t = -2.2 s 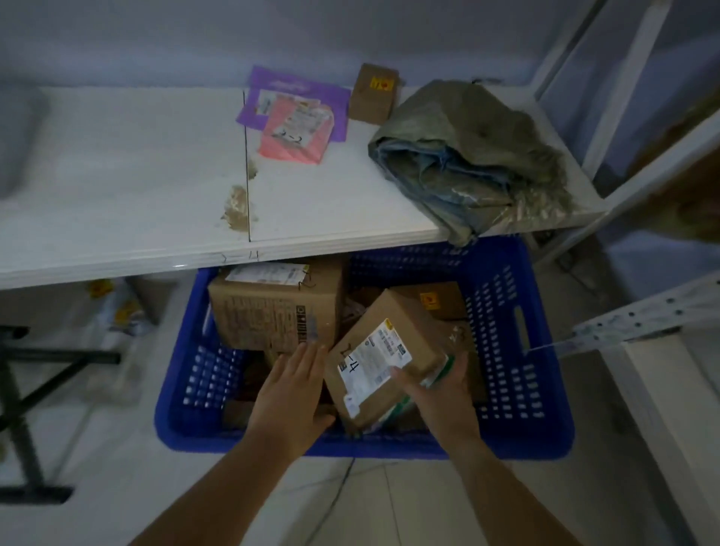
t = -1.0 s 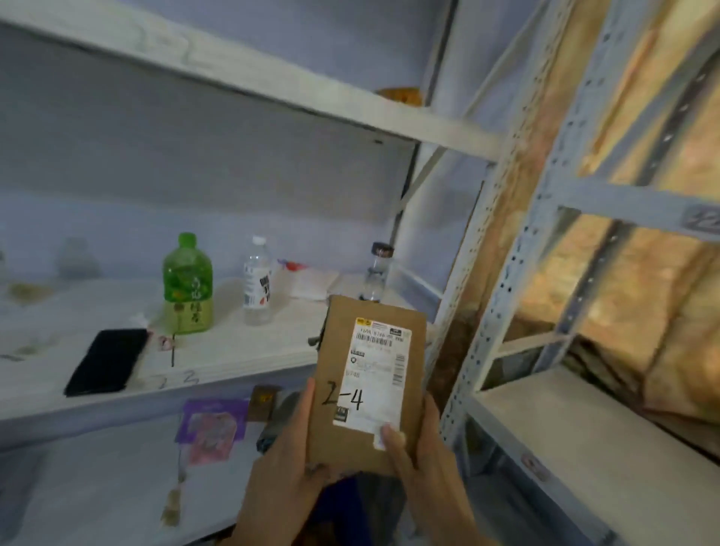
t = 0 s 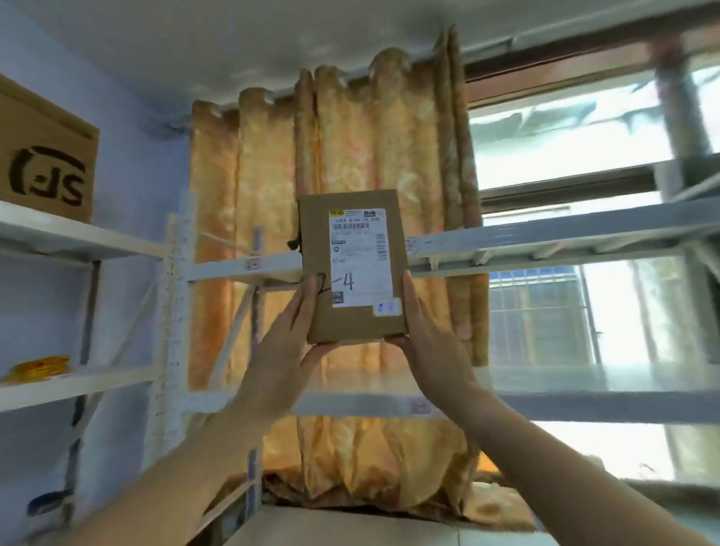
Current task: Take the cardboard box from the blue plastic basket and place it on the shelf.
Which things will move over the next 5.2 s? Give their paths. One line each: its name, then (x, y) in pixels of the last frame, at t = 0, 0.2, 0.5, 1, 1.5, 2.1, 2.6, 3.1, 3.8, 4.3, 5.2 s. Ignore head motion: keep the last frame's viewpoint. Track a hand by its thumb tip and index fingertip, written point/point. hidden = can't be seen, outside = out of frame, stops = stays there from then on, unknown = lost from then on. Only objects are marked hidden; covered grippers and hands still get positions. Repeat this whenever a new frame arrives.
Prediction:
brown cardboard box marked 2-4: (353, 267) (473, 243) (614, 214) (637, 203) (670, 139) (664, 163) stops
left hand: (339, 337)/(307, 271) (456, 327)/(453, 262) (591, 294)/(592, 238) (596, 274)/(611, 223) (647, 205)/(654, 169) (648, 194)/(657, 172) (658, 195)/(670, 169) (648, 250)/(631, 225) outside/(268, 516) outside outside
right hand: (388, 334)/(412, 268) (512, 319)/(530, 254) (654, 283)/(668, 221) (666, 268)/(684, 218) (709, 193)/(717, 147) (702, 186)/(694, 164) (706, 197)/(701, 174) (688, 236)/(695, 200) (396, 481)/(373, 447) outside outside

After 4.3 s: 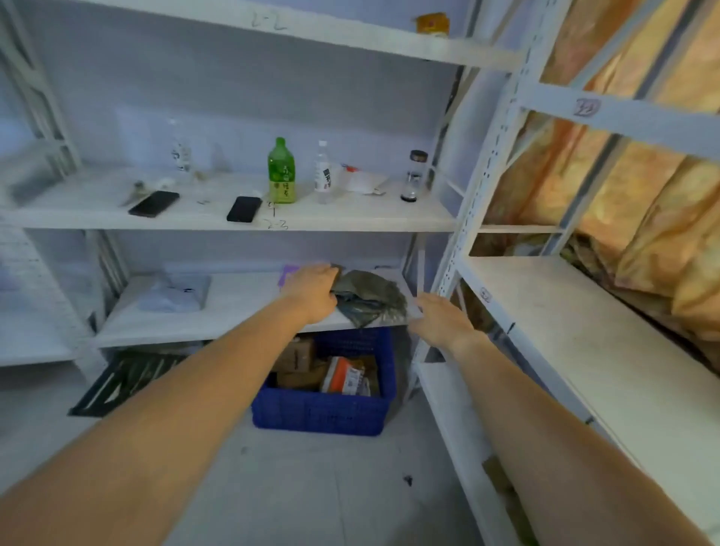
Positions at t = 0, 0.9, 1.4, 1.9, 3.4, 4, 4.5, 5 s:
cardboard box with orange patch marked 3-4: (343, 377) (343, 377) (343, 377) (341, 380) (360, 206) outside hidden hidden
left hand: (333, 292)/(333, 271) (324, 343)/(316, 330) (330, 378)/(320, 366) (339, 389)/(325, 372) (348, 246)/(340, 210) outside unknown
right hand: (405, 319)/(410, 293) (343, 343)/(342, 336) (355, 387)/(361, 376) (348, 403)/(348, 400) (363, 243)/(383, 206) outside unknown

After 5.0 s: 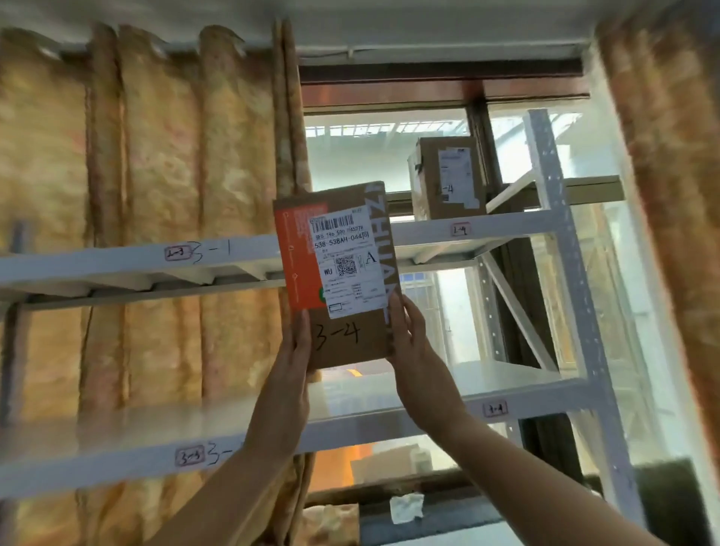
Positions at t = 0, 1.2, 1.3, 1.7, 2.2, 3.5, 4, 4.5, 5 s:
cardboard box with orange patch marked 3-4: (339, 276) (486, 334) (484, 339) (481, 336) (481, 332) hidden hidden hidden hidden
left hand: (307, 366)/(303, 308) (474, 392)/(451, 351) (485, 396)/(469, 362) (464, 384)/(460, 351) (480, 380)/(464, 393) outside unknown
right hand: (395, 355)/(398, 293) (490, 369)/(507, 350) (498, 369)/(519, 342) (506, 386)/(510, 349) (509, 397)/(510, 369) outside outside unknown

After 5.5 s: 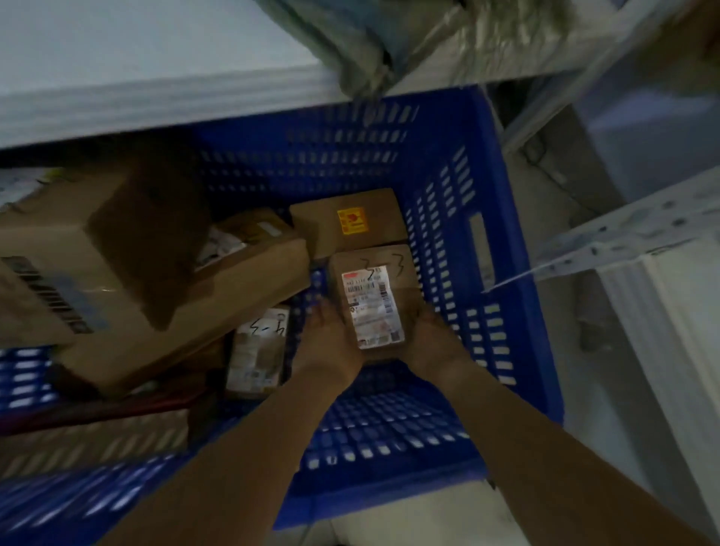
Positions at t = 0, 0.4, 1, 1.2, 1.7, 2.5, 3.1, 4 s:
small cardboard box marked 3-3: (377, 302) (360, 306) hidden hidden hidden hidden hidden hidden
left hand: (363, 338)/(342, 297) (354, 356)/(315, 324) unknown
right hand: (397, 341)/(423, 307) (366, 356)/(397, 326) unknown

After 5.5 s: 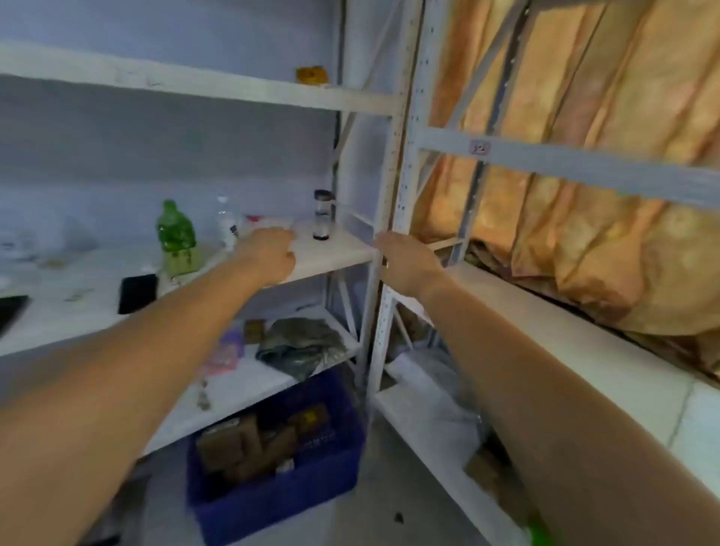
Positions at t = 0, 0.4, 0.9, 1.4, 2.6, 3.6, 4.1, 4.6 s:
cardboard box with green logo marked 3-2: (228, 442) (228, 442) (228, 442) (228, 442) (236, 433) (268, 426) (285, 378) (288, 291)
left hand: (288, 250)/(292, 228) (233, 305)/(232, 287) (239, 332)/(231, 319) (231, 434)/(226, 421) (212, 433)/(208, 432) (249, 438)/(236, 440) (268, 404)/(259, 396) (256, 336)/(244, 304)
right hand: (380, 264)/(372, 239) (289, 302)/(285, 283) (270, 334)/(269, 318) (257, 439)/(263, 426) (253, 425)/(264, 443) (281, 428)/(291, 428) (305, 397)/(309, 372) (321, 326)/(338, 280)

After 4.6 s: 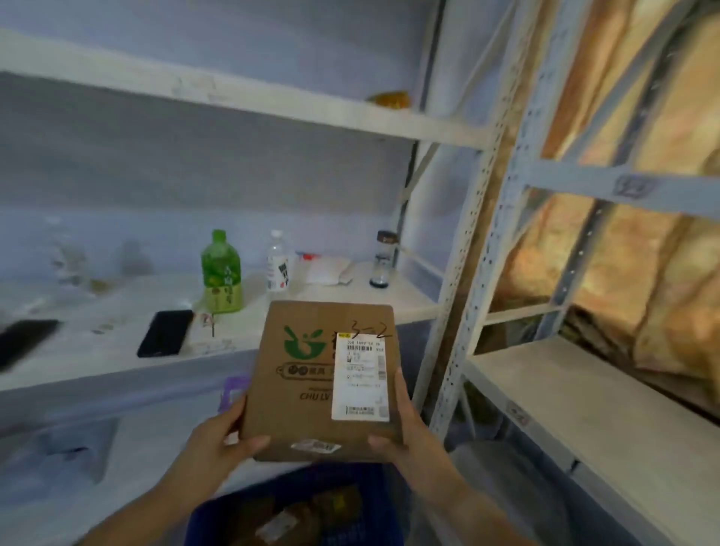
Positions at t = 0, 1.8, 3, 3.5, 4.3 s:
cardboard box with green logo marked 3-2: (324, 379) outside outside outside hidden
left hand: (271, 435)/(263, 383) (603, 148)/(631, 90) (610, 123)/(603, 116) (397, 264)/(387, 253) (213, 480)/(206, 438)
right hand: (366, 433)/(398, 366) outside (710, 139)/outside (517, 282)/(511, 261) (294, 473)/(294, 431)

